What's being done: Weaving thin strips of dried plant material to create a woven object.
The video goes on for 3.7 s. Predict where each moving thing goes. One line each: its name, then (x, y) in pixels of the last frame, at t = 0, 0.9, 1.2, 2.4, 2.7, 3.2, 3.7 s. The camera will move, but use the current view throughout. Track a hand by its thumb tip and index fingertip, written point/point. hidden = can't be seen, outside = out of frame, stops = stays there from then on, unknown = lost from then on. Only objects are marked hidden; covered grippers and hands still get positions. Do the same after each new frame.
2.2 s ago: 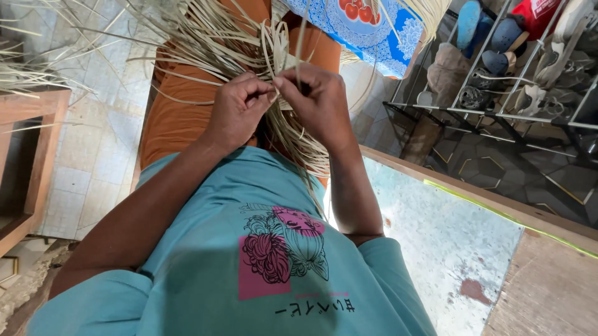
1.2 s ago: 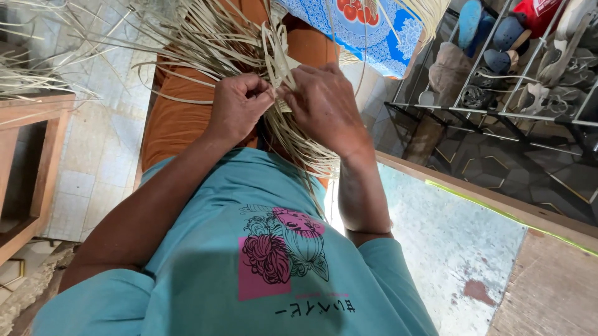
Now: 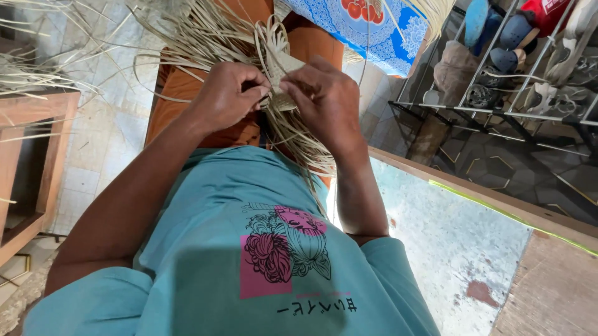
partly woven straw piece with long loose strips: (284, 77) (288, 79) (287, 78) (293, 81) (300, 64) (273, 95) (269, 100)
left hand: (267, 89)/(268, 93) (278, 82)/(275, 91) (273, 102)/(267, 80) (267, 45)/(266, 36) (302, 55)/(288, 27) (285, 61)/(266, 62) (277, 66)/(268, 58)
right hand: (278, 86)/(283, 84) (266, 113)/(291, 64) (277, 112)/(299, 53) (285, 111)/(304, 64) (289, 88)/(315, 42) (307, 93)/(321, 43) (285, 80)/(279, 68)

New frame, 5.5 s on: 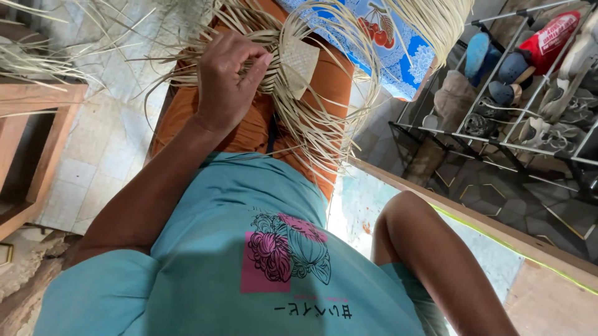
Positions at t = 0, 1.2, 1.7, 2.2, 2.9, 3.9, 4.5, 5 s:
partly woven straw piece with long loose strips: (292, 65) (293, 65) (287, 66) (297, 62) (296, 59) (290, 49) (291, 44) (286, 35)
left hand: (270, 55)/(264, 57) (267, 67)/(270, 68) (266, 71)/(269, 71) (276, 71)/(281, 70) (284, 57)/(289, 57) (265, 64)/(266, 66) (269, 63)/(270, 66) (268, 57)/(266, 64)

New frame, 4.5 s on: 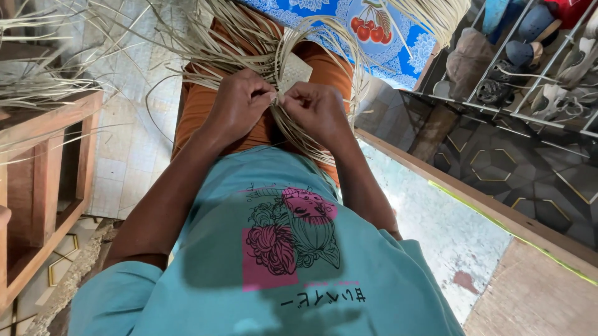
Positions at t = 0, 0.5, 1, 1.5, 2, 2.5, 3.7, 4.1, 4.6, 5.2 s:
partly woven straw piece with long loose strips: (290, 75) (284, 71) (285, 85) (288, 86) (278, 67) (281, 73) (290, 73) (301, 73) (297, 75) (292, 71)
left hand: (271, 91)/(273, 92) (269, 90)/(269, 96) (270, 91)/(270, 95) (274, 100)/(269, 108) (263, 82)/(263, 92) (270, 86)/(271, 88) (281, 82)/(277, 79) (263, 83)/(268, 91) (275, 80)/(275, 78) (272, 115)/(264, 126)
right hand: (282, 101)/(282, 106) (271, 78)/(269, 85) (257, 41)/(267, 53) (248, 26)/(254, 27) (275, 82)/(273, 83) (279, 91)/(278, 85) (287, 85)/(283, 82) (230, 103)/(236, 100) (200, 151)/(198, 152) (296, 72)/(294, 66)

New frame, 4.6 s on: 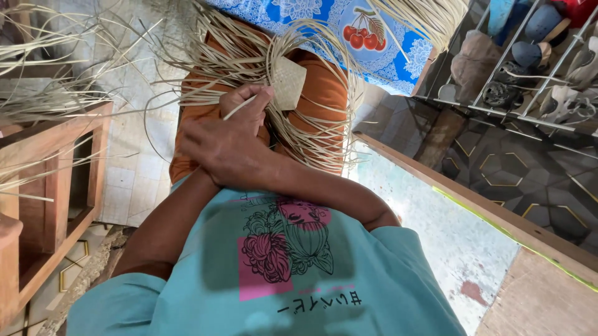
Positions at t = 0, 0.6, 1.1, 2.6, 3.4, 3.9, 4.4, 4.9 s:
partly woven straw piece with long loose strips: (285, 83) (278, 80) (277, 82) (274, 78) (270, 77) (271, 79) (271, 76) (274, 82)
left hand: (267, 88)/(266, 87) (259, 123)/(252, 134) (262, 86)/(258, 84) (261, 89)/(257, 86) (256, 95)/(256, 93) (260, 102)/(256, 97) (255, 99)/(255, 99) (257, 106)/(259, 105)
right hand: (184, 161)/(184, 162) (283, 81)/(281, 75) (277, 91)/(277, 86) (265, 83)/(263, 80) (256, 85)/(258, 82) (261, 95)/(264, 95) (252, 90)/(253, 90) (258, 108)/(258, 103)

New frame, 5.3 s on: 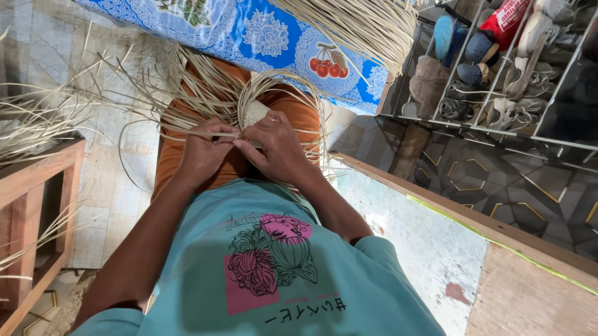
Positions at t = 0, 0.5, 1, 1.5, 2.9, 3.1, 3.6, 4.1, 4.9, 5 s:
left hand: (236, 136)/(238, 135) (236, 128)/(237, 128) (237, 127)/(237, 128) (235, 117)/(238, 122) (238, 122)/(242, 124) (239, 122)/(241, 123) (241, 118)/(240, 119) (244, 119)/(242, 130) (251, 123)/(250, 128) (252, 122)/(249, 129)
right hand: (236, 144)/(240, 143) (257, 141)/(266, 147) (246, 147)/(252, 145) (224, 106)/(227, 115) (234, 102)/(241, 98) (246, 115)/(260, 115) (249, 121)/(249, 108) (245, 114)/(237, 104) (278, 108)/(303, 75) (280, 102)/(341, 52)

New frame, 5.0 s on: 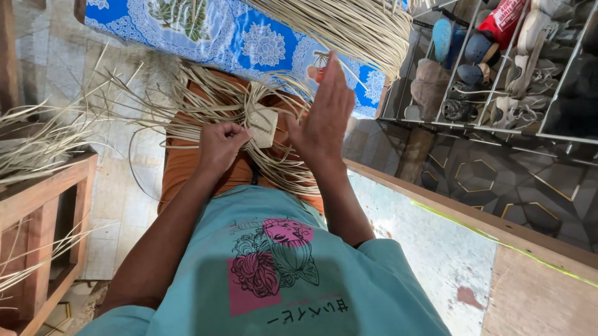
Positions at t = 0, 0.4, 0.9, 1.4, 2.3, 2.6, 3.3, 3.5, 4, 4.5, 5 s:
partly woven straw piece with long loose strips: (259, 124) (256, 117) (258, 126) (254, 121) (253, 116) (253, 117) (256, 117) (256, 118) (259, 113) (257, 114) (252, 111)
left hand: (252, 131)/(249, 138) (248, 125)/(245, 129) (202, 60)/(200, 59) (224, 120)/(224, 125) (240, 131)/(242, 129) (239, 130)/(241, 128) (239, 131)/(242, 131) (236, 128)/(235, 131) (234, 124)/(235, 126) (239, 120)/(239, 126) (241, 124)/(246, 124)
right hand: (276, 111)/(331, 60) (241, 151)/(247, 134) (266, 163)/(269, 165) (262, 146)/(267, 147) (248, 128)/(253, 129) (246, 131)/(252, 130) (246, 146)/(257, 142) (246, 145)/(257, 141) (249, 142)/(258, 139) (249, 143)/(257, 141) (250, 128)/(244, 123)

